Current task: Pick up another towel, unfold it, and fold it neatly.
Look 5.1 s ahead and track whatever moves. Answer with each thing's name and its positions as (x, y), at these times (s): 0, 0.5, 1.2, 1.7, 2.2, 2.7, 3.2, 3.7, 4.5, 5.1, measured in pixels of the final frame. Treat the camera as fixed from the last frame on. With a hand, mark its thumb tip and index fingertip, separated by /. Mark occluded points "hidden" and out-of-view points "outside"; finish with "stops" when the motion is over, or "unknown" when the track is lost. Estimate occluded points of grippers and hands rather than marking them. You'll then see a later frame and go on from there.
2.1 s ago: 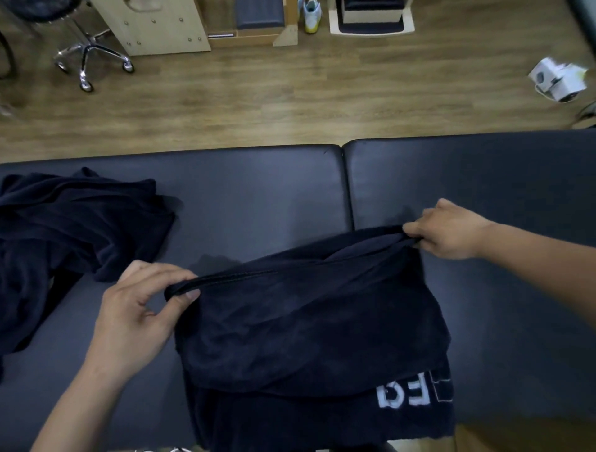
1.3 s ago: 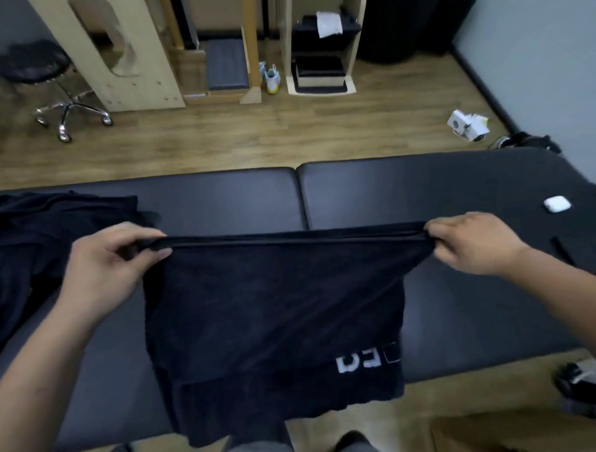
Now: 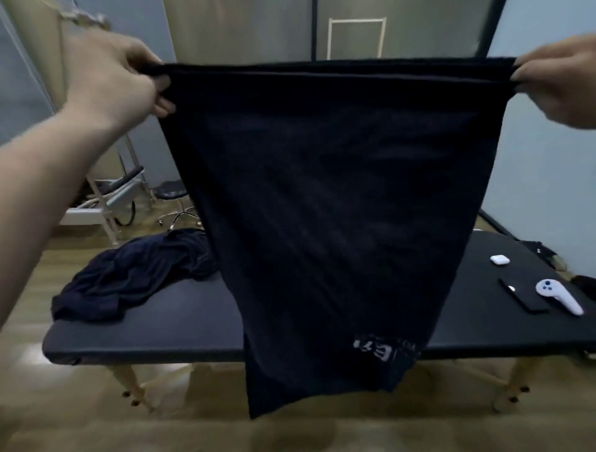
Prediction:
navy towel with white logo: (337, 231) (311, 204) (318, 89) (317, 146) (317, 208) (312, 301) (308, 281) (312, 280) (311, 277) (312, 286)

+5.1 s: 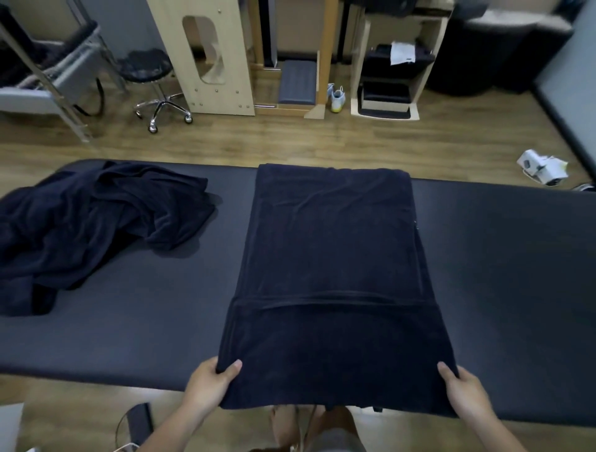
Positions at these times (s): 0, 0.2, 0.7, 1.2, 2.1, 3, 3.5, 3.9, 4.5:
navy towel with white logo: (335, 289) (335, 292) (335, 289) (333, 291) (333, 332) (339, 276) (340, 276) (338, 287) (335, 287)
left hand: (239, 362)/(240, 367) (240, 364)/(238, 371) (244, 329)/(232, 345) (241, 342)/(235, 359) (219, 407)/(231, 423) (244, 341)/(232, 344) (241, 347)/(228, 349) (229, 350)/(236, 331) (299, 351)/(304, 310)
right hand: (443, 362)/(437, 369) (441, 367)/(439, 379) (435, 341)/(436, 355) (436, 345)/(441, 358) (459, 430)/(445, 386) (429, 347)/(433, 346) (439, 357)/(445, 364) (439, 363)/(451, 346) (402, 325)/(412, 308)

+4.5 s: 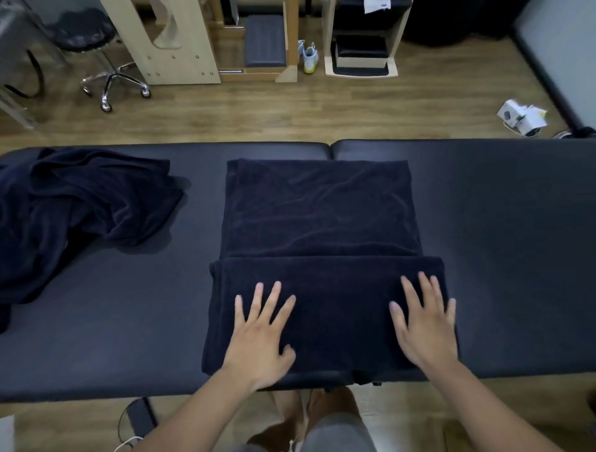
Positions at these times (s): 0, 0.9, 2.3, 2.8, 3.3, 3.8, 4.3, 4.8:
navy towel with white logo: (323, 268) (326, 268) (326, 259) (325, 272) (328, 301) (327, 271) (325, 282) (326, 280)
left hand: (290, 341)/(292, 296) (310, 212)/(305, 192) (278, 315)/(267, 285) (235, 328)/(232, 305) (196, 352)/(208, 342) (217, 250)/(235, 265) (220, 277)/(215, 289) (309, 286)/(297, 255)
right hand: (396, 301)/(405, 280) (344, 212)/(343, 192) (377, 305)/(373, 278) (426, 319)/(426, 297) (487, 325)/(458, 312) (416, 257)/(414, 262) (410, 264)/(419, 272) (350, 273)/(349, 246)

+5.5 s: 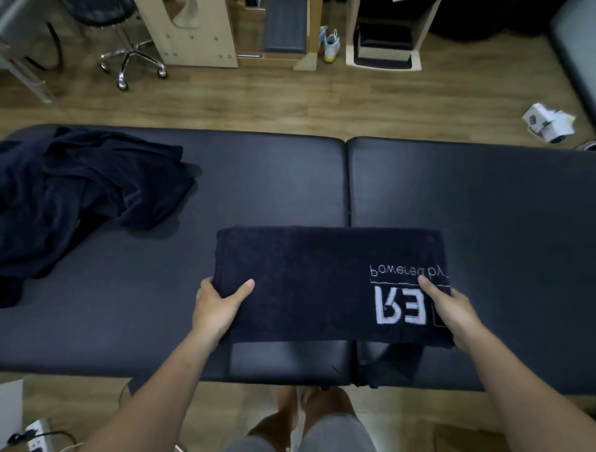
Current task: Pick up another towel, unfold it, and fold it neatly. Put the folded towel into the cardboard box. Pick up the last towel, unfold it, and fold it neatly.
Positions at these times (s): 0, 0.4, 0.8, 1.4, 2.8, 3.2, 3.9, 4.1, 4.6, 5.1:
navy towel with white logo: (332, 285) (324, 332) (336, 372) outside outside outside outside outside hidden hidden
left hand: (254, 280)/(224, 280) (248, 324)/(239, 327) (269, 390)/(269, 378) outside outside outside outside outside outside outside
right hand: (415, 277)/(420, 289) (417, 351)/(410, 367) outside outside outside outside outside outside outside outside/(66, 398)

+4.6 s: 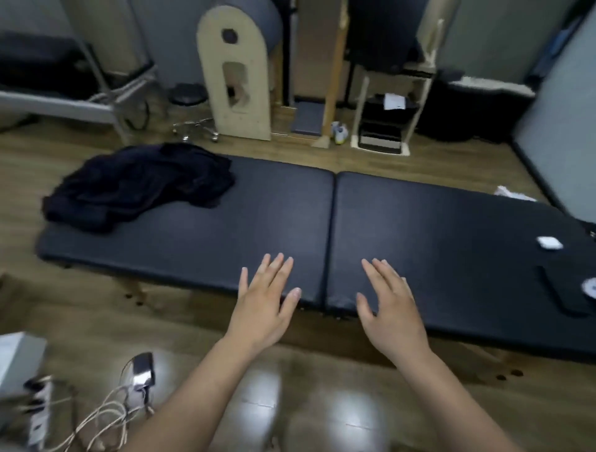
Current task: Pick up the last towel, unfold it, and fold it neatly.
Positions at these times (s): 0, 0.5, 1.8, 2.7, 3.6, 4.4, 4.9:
navy towel with white logo: (138, 184) (138, 184) (130, 171) (187, 159) (248, 189) (175, 134) (199, 10)
left hand: (295, 288)/(290, 257) (122, 252)/(119, 239) (166, 150)/(169, 150) (273, 188)/(275, 186) (259, 109)/(263, 111) outside unknown
right hand: (359, 293)/(366, 258) (190, 231)/(186, 211) (175, 152)/(178, 153) (353, 117)/(349, 120) (297, 197)/(293, 194) (342, 7)/(332, 0) unknown

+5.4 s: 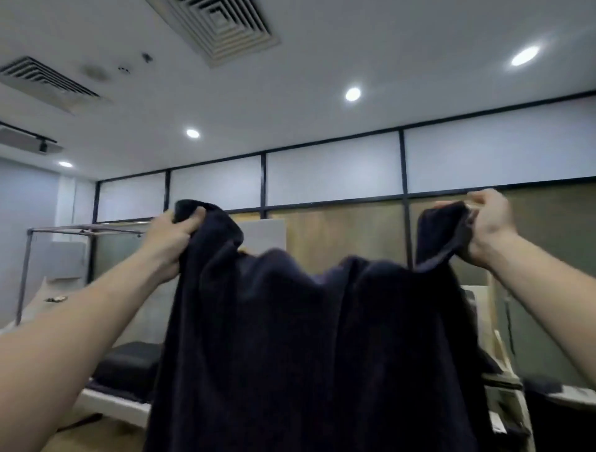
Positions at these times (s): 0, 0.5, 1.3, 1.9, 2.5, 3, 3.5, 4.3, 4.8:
navy towel with white logo: (317, 359) (349, 377) (377, 383) (383, 401) (400, 421) (363, 426) (399, 250) (410, 181) (448, 255)
left hand: (216, 209)/(218, 213) (342, 274)/(333, 268) (353, 264)/(352, 274) (355, 287)/(365, 289) (366, 278)/(372, 279) (286, 258)/(292, 257) (258, 127)/(259, 120) (253, 21)/(262, 20) (317, 137)/(318, 134)
right hand: (453, 193)/(427, 203) (338, 275)/(329, 257) (351, 281)/(356, 299) (375, 279)/(372, 290) (379, 298)/(381, 289) outside (549, 96)/(529, 85) outside (595, 59)/outside

